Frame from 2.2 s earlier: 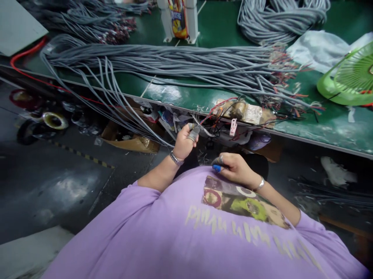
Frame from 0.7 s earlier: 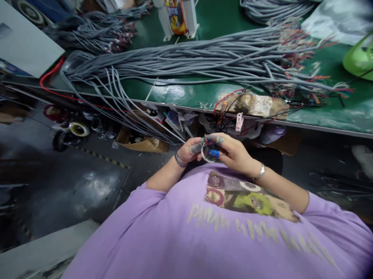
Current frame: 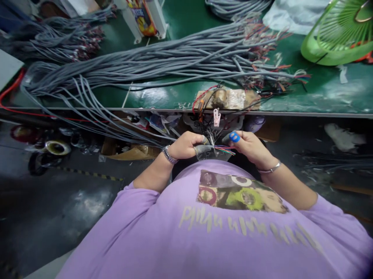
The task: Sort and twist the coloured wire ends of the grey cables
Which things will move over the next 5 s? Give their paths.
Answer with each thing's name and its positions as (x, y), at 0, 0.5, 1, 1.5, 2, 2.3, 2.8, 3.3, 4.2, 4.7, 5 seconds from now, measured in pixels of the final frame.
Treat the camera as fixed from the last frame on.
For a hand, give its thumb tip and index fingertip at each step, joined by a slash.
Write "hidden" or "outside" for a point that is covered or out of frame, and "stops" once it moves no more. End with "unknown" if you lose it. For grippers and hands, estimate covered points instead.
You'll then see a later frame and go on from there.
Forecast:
grey cable with coloured wire ends: (211, 147) (210, 148) (213, 150) (203, 130) (208, 126) (212, 128) (214, 130) (213, 134) (193, 141) (204, 156) (209, 138)
left hand: (211, 150)/(206, 151) (210, 150)/(207, 148) (212, 152)/(208, 151) (202, 133)/(201, 130) (209, 127)/(207, 126) (211, 129)/(209, 128) (215, 132)/(211, 133) (215, 136)/(210, 137) (191, 142)/(194, 143) (202, 160)/(201, 159) (208, 144)/(207, 141)
right hand: (229, 136)/(230, 145) (211, 148)/(218, 152) (218, 136)/(223, 141) (228, 112)/(225, 128) (222, 112)/(223, 122) (224, 104)/(218, 122) (221, 102)/(218, 120) (221, 102)/(220, 120) (199, 144)/(195, 135) (219, 131)/(230, 140) (234, 109)/(231, 124)

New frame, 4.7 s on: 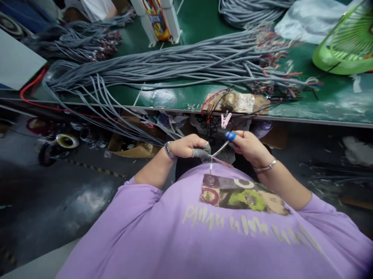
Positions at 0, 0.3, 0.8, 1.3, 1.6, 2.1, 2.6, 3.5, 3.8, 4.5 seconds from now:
grey cable with coloured wire ends: (210, 157) (216, 140) (219, 129) (221, 131) (220, 133) (215, 157) (216, 151) (221, 130) (222, 131) (208, 146)
left hand: (209, 160)/(207, 159) (216, 144)/(215, 141) (219, 131)/(216, 133) (221, 133)/(218, 135) (221, 135)/(218, 137) (213, 156)/(212, 157) (215, 154)/(211, 154) (222, 132)/(218, 134) (223, 133)/(219, 135) (209, 149)/(206, 154)
right hand: (227, 133)/(237, 142) (243, 112)/(239, 127) (234, 104)/(223, 122) (231, 101)/(223, 118) (234, 102)/(224, 120) (238, 111)/(229, 128) (215, 148)/(221, 148) (229, 106)/(223, 121) (234, 106)/(225, 123) (228, 148)/(221, 140)

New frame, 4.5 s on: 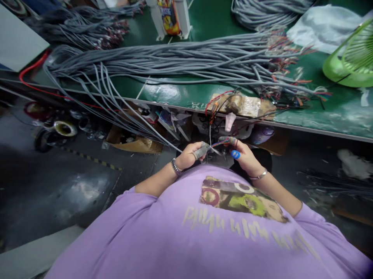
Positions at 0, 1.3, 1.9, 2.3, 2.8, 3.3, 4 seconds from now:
grey cable with coloured wire ends: (209, 147) (221, 132) (224, 134) (219, 142) (212, 153) (220, 135) (220, 137)
left hand: (210, 150)/(206, 155) (221, 135)/(220, 132) (223, 137)/(222, 135) (219, 146)/(219, 144) (211, 154)/(211, 151) (219, 137)/(217, 133) (219, 141)/(215, 140)
right hand: (229, 151)/(222, 142) (237, 113)/(232, 132) (234, 107)/(227, 122) (242, 112)/(231, 128) (236, 121)/(229, 135) (237, 110)/(231, 126) (240, 108)/(229, 125)

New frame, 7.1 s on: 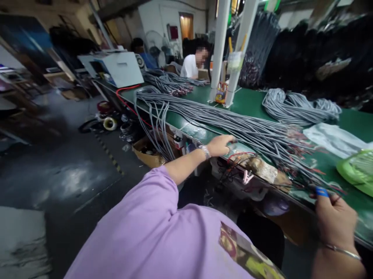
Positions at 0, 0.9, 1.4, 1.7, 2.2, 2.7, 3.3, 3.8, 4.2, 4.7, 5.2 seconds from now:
grey cable with coloured wire ends: (303, 194) (298, 187) (319, 188) hidden hidden hidden hidden hidden hidden hidden hidden
grey cable with coloured wire ends: hidden (232, 121) (253, 204) (221, 193) (222, 199) (225, 205) (228, 199) (235, 194) (231, 186) (223, 191) (232, 191)
left hand: (234, 145)/(236, 141) (244, 121)/(239, 118) (263, 228)/(249, 222) (234, 202)/(220, 207) (232, 211)/(217, 213) (229, 216)/(218, 217) (222, 205)/(227, 203) (238, 198)/(232, 193) (232, 180)/(227, 181) (224, 172)/(224, 178) (229, 197)/(229, 190)
right hand: (319, 189)/(314, 194) (309, 185)/(306, 192) (349, 198)/(338, 199) (246, 204)/(245, 200) (229, 194)/(230, 187) (232, 203)/(229, 191) (237, 195)/(240, 194) (239, 192)/(243, 188) (248, 190)/(249, 198) (228, 199)/(228, 200) (238, 194)/(238, 195)

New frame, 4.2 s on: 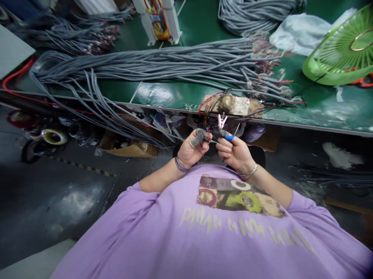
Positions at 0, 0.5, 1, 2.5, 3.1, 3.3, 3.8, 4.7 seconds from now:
grey cable with coloured wire ends: (208, 139) (203, 147) (212, 143) (210, 154) (215, 131) (217, 131) (217, 135) (205, 141)
left hand: (207, 133)/(204, 136) (199, 128)/(200, 135) (212, 149)/(210, 143) (207, 156)/(207, 157) (213, 133)/(213, 133) (217, 132)/(215, 134) (218, 138)/(213, 141) (202, 141)/(205, 147)
right hand: (224, 135)/(228, 142) (211, 152)/(211, 152) (216, 143)/(219, 143) (226, 144)/(224, 146) (229, 114)/(223, 130) (228, 109)/(221, 126) (227, 107)/(219, 120) (233, 131)/(224, 136)

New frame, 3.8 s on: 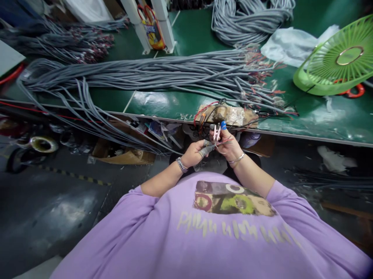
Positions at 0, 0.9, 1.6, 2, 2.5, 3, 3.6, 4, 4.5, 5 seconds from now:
grey cable with coloured wire ends: (213, 146) (201, 152) (209, 142) (209, 140) (213, 143) (203, 162) (189, 147) (193, 150) (222, 129) (247, 123)
left hand: (214, 149)/(210, 151) (198, 154)/(202, 158) (209, 145)/(207, 141) (209, 143)/(208, 140) (213, 146)/(211, 143) (203, 166)/(200, 162) (191, 149)/(189, 149) (196, 151)/(194, 153) (190, 146)/(191, 139) (214, 80)/(217, 76)
right hand: (222, 117)/(214, 130) (229, 142)/(220, 146) (229, 128)/(222, 142) (223, 122)/(217, 136) (221, 120)/(215, 133) (228, 127)/(221, 139) (220, 141)/(218, 146) (206, 150)/(211, 153) (267, 117)/(263, 126) (258, 111)/(260, 120)

